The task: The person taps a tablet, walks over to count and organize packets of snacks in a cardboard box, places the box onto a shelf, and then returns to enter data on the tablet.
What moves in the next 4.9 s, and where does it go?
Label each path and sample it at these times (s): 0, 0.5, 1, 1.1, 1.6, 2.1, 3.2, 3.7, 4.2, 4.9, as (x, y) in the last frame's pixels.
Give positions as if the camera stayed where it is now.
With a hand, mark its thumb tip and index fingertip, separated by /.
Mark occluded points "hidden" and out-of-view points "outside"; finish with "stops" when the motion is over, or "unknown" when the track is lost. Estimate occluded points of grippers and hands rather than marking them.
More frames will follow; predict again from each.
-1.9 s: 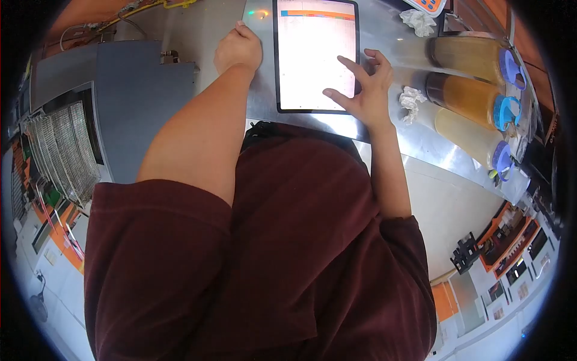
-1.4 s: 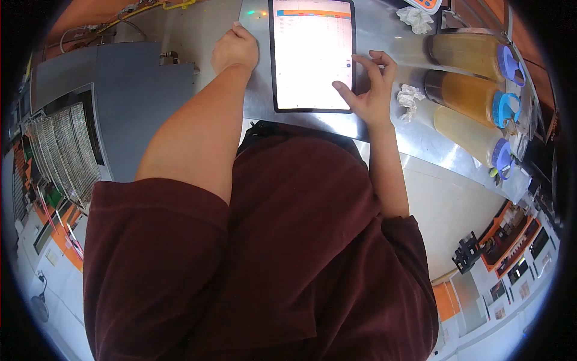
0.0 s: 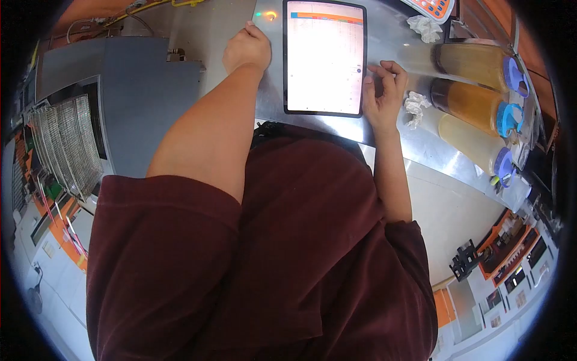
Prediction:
right hand: (368, 80)/(371, 69) (336, 84)/(351, 56) (334, 88)/(350, 57) (340, 86)/(358, 57) (349, 82)/(368, 58) (349, 82)/(369, 59) (367, 73)/(372, 59) (382, 74)/(373, 67) (398, 92)/(395, 91) (419, 185)/(414, 178)

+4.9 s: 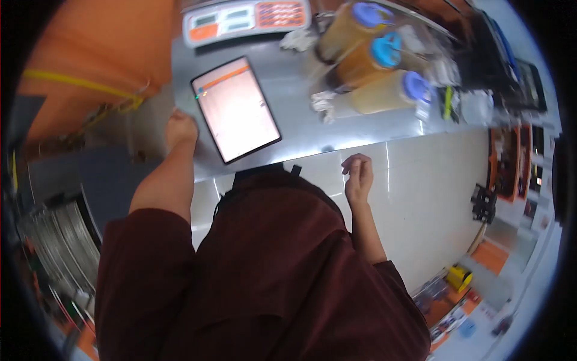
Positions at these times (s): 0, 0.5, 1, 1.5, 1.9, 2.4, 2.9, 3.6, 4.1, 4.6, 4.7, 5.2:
left hand: (175, 108)/(181, 119) (175, 106)/(179, 114) (218, 216)/(218, 219) (304, 178)/(299, 178) (369, 202)/(360, 203) (435, 170)/(427, 167) (496, 144)/(498, 140) (500, 118)/(500, 114) (497, 114)/(502, 113) (499, 119)/(501, 119) (494, 123)/(496, 123) (464, 129)/(461, 123)
right hand: (356, 160)/(352, 158) (321, 268)/(326, 267) (324, 278)/(325, 276) (356, 268)/(355, 266) (393, 258)/(391, 260) (435, 237)/(432, 239) (459, 208)/(457, 210) (474, 130)/(476, 126) (469, 140)/(469, 139) (469, 145)/(469, 144) (469, 145)/(469, 145) (468, 122)/(469, 119)

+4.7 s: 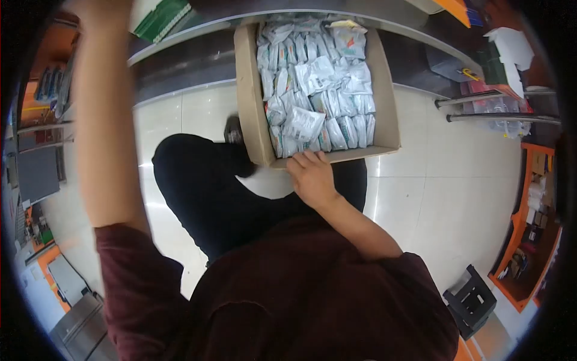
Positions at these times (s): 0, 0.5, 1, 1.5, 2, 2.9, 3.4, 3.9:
bunch of white cracker packets: (348, 42) (331, 33) (320, 34) (262, 81) (251, 50) (284, 61) (218, 27) (225, 35)
white cracker packet: hidden hidden hidden hidden hidden (296, 114) (263, 101) (278, 179)
right hand: (295, 172)/(292, 167) (323, 61)/(336, 48) (322, 47)/(335, 41) (265, 41)/(287, 23) (318, 47)/(324, 43) (325, 72)/(329, 47) (306, 86)/(317, 60) (268, 115)/(268, 77)

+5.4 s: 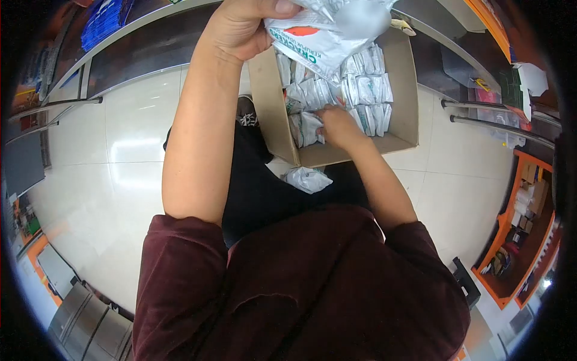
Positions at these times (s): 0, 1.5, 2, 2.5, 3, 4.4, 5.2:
bunch of white cracker packets: (326, 32) (181, 27) (193, 26) (245, 34) (250, 32) (248, 36) (288, 28)
white cracker packet: (307, 180) (427, 164) (387, 184) stops
white cracker packet: (311, 128) hidden (387, 158) hidden hidden hidden hidden
left hand: outside (154, 17)/outside outside outside outside outside outside
right hand: (318, 131)/(318, 111) (432, 169)/(431, 162) (429, 133)/(434, 130) (309, 143)/(303, 124) (332, 134)/(331, 118) (379, 124)/(386, 112) (373, 111)/(382, 114)

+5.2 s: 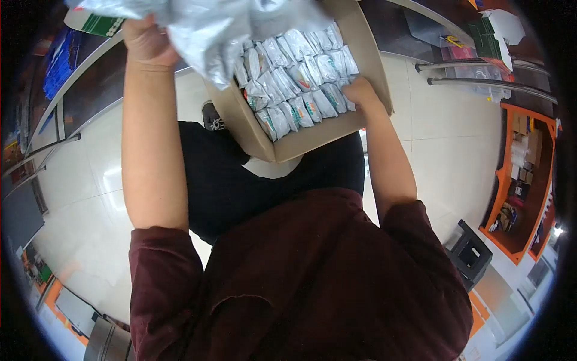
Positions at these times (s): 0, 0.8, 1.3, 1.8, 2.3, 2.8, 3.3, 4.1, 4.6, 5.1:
bunch of white cracker packets: (216, 29) (279, 23) (343, 48) (293, 90) (290, 86) (284, 86) (289, 62) (275, 67) (275, 67) (270, 59)
white cracker packet: hidden hidden (410, 37) (341, 85) (343, 88) (342, 89) (342, 91) (344, 87) (334, 81) (336, 88)
left hand: outside outside (338, 57)/(346, 34) (270, 98)/(268, 79) (265, 96)/(264, 77) (258, 98)/(259, 76) (274, 64)/(290, 37) (326, 98)/(335, 86) (319, 101)/(324, 91) (276, 77)/(281, 45)
right hand: (340, 89)/(351, 90) (332, 100)/(343, 82) (399, 40)/(390, 40) (353, 84)/(354, 78) (345, 95)/(347, 90) (341, 99)/(348, 96) (348, 95)/(351, 90) (348, 92)/(351, 90) (336, 85)/(338, 83) (283, 121)/(297, 103)

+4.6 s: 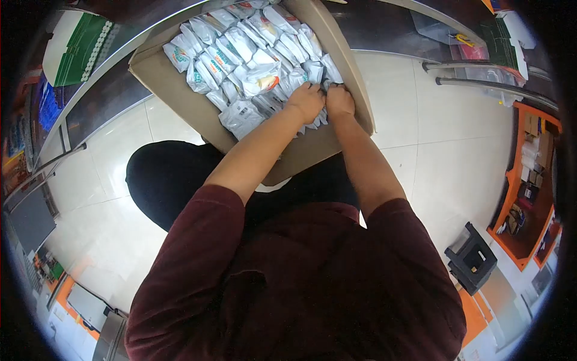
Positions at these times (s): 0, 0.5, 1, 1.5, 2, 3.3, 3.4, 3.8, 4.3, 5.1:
bunch of white cracker packets: (261, 80) (256, 72) (231, 128) (245, 142) (246, 133) (205, 74) (204, 64) (203, 66) (196, 65) (204, 58)
white cracker packet: (243, 118) (243, 118) (250, 146) (302, 126) (288, 132) hidden hidden hidden hidden hidden
left hand: (311, 113)/(316, 101) (259, 96)/(261, 60) (227, 148)/(231, 120) (241, 158)/(240, 129) (240, 148)/(231, 128) (121, 144)/(131, 39) (115, 127)/(131, 48) (103, 124)/(120, 45) (87, 129)/(103, 54) (97, 113)/(108, 49)
right hand: (331, 93)/(333, 91) (268, 142)/(284, 121) (259, 164)/(254, 129) (308, 137)/(306, 121) (294, 127)/(293, 111) (253, 123)/(249, 110) (254, 140)/(249, 123) (251, 149)/(245, 125) (251, 142)/(250, 123) (263, 131)/(261, 116)

